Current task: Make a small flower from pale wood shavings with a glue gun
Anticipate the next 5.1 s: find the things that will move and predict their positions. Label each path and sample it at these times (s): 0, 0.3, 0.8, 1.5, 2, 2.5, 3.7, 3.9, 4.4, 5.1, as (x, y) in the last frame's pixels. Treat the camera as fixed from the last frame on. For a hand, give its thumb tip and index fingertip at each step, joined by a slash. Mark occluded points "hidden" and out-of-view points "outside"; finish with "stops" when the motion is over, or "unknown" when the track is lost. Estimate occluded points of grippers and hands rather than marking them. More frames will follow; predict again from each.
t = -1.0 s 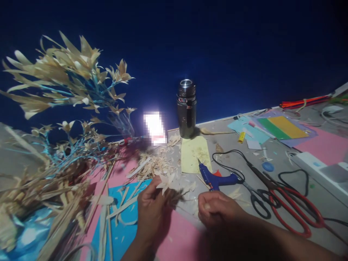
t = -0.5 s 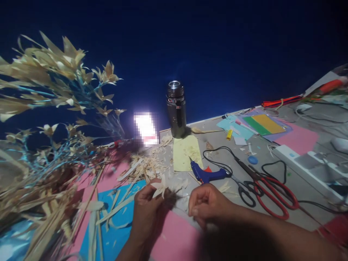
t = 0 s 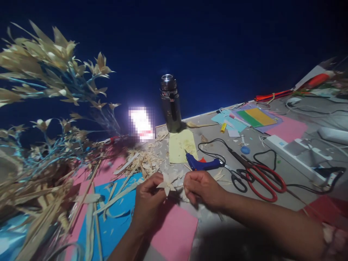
small pale wood-shaving flower: (168, 184) (177, 187) (183, 186) (171, 184) (177, 190) (181, 188) (173, 188) (170, 187) (170, 186) (160, 166)
left hand: (171, 187)/(167, 194) (177, 190)/(177, 195) (180, 192)/(180, 189) (173, 188)/(168, 197) (174, 191)/(174, 201) (179, 190)/(180, 190) (176, 187)/(176, 193) (177, 189)/(175, 195) (176, 188)/(175, 193) (164, 169)/(164, 169)
right hand: (182, 183)/(187, 192) (183, 181)/(185, 186) (183, 179)/(188, 184) (183, 179)/(187, 186) (182, 181)/(185, 191) (183, 183)/(188, 188) (186, 183)/(188, 191) (185, 183)/(189, 191) (185, 184)/(188, 193) (211, 171)/(202, 165)

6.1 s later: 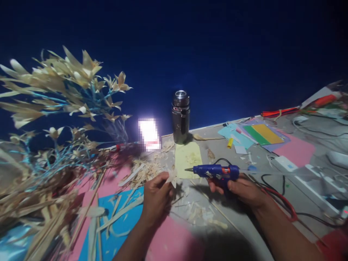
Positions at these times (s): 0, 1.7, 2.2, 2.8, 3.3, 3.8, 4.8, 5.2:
small pale wood-shaving flower: (172, 178) (178, 185) (178, 185) (172, 181) (176, 186) (190, 194) (195, 195) (196, 199)
blue glue gun: (216, 173) (209, 186) (209, 189) (215, 171) (205, 176) (217, 176) stops
left hand: (177, 179)/(174, 181) (177, 184)/(178, 189) (178, 183)/(179, 187) (177, 184)/(176, 183) (181, 191)/(180, 188) (193, 196)/(191, 197) (195, 201)/(195, 198) (195, 198)/(197, 201)
right hand: (228, 185)/(211, 186) (217, 199)/(214, 203) (214, 199)/(214, 204) (217, 183)/(212, 180) (211, 181)/(206, 173) (195, 190)/(195, 194) (201, 197)/(202, 199) (201, 197)/(202, 202)

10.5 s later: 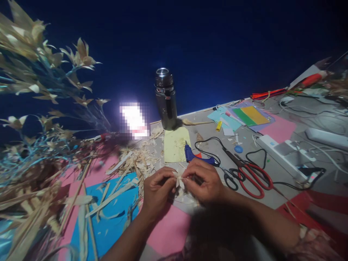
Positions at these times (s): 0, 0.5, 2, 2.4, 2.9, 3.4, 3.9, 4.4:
small pale wood-shaving flower: (179, 180) (172, 175) (160, 188) (172, 193) (173, 191) (160, 186) (94, 176) (100, 200)
left hand: (176, 177)/(177, 180) (178, 176)/(175, 177) (157, 188)/(158, 194) (164, 194)/(170, 199) (169, 193)/(171, 199) (165, 186)/(158, 188) (118, 180)/(109, 184) (113, 206)/(113, 202)
right hand: (185, 177)/(184, 181) (188, 168)/(188, 171) (179, 182)/(181, 186) (173, 200)/(177, 200) (176, 199)/(176, 198) (179, 195)/(179, 194) (182, 178)/(185, 186) (181, 176)/(181, 177)

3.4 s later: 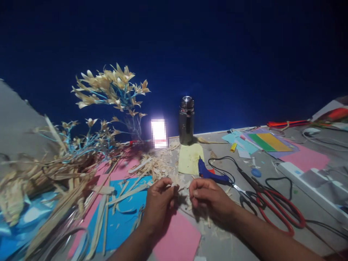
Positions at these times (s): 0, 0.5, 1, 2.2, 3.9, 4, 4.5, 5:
small pale wood-shaving flower: (175, 186) (133, 160) (132, 179) (154, 205) hidden hidden hidden hidden
left hand: (180, 185)/(173, 188) (147, 167)/(139, 170) (141, 184)/(138, 186) (150, 207)/(147, 213) (45, 202)/(43, 216) (36, 207)/(31, 218) unknown
right hand: (192, 196)/(191, 197) (196, 179)/(197, 191) (195, 179)/(194, 183) (194, 177)/(197, 182) (195, 190)/(195, 194) (194, 193)/(196, 202) (197, 191)/(200, 200) (198, 196)/(206, 212)

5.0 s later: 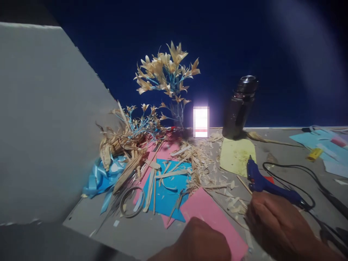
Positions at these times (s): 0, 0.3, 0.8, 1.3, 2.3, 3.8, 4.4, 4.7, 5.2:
white tape roll: (132, 202) (132, 202) (134, 195) (174, 195) (242, 205) (244, 224) (240, 223) (256, 237) (265, 251)
small black-handled scissors: (329, 233) (329, 233) (329, 233) (329, 233) (329, 233) (328, 222) outside (293, 237) (280, 234)
left hand: outside outside (143, 209)/(140, 208) (162, 208)/(163, 217) (237, 229)/(245, 235) (235, 199)/(234, 199) (232, 191)/(237, 193) (243, 204)/(250, 205) (253, 216)/(252, 209)
right hand: (251, 201)/(260, 223) (246, 203)/(241, 208) (245, 201)/(238, 204) (250, 195)/(245, 202) (259, 208)/(253, 208) (341, 239)/(346, 230) outside outside/(318, 250) (295, 250)/(308, 254)

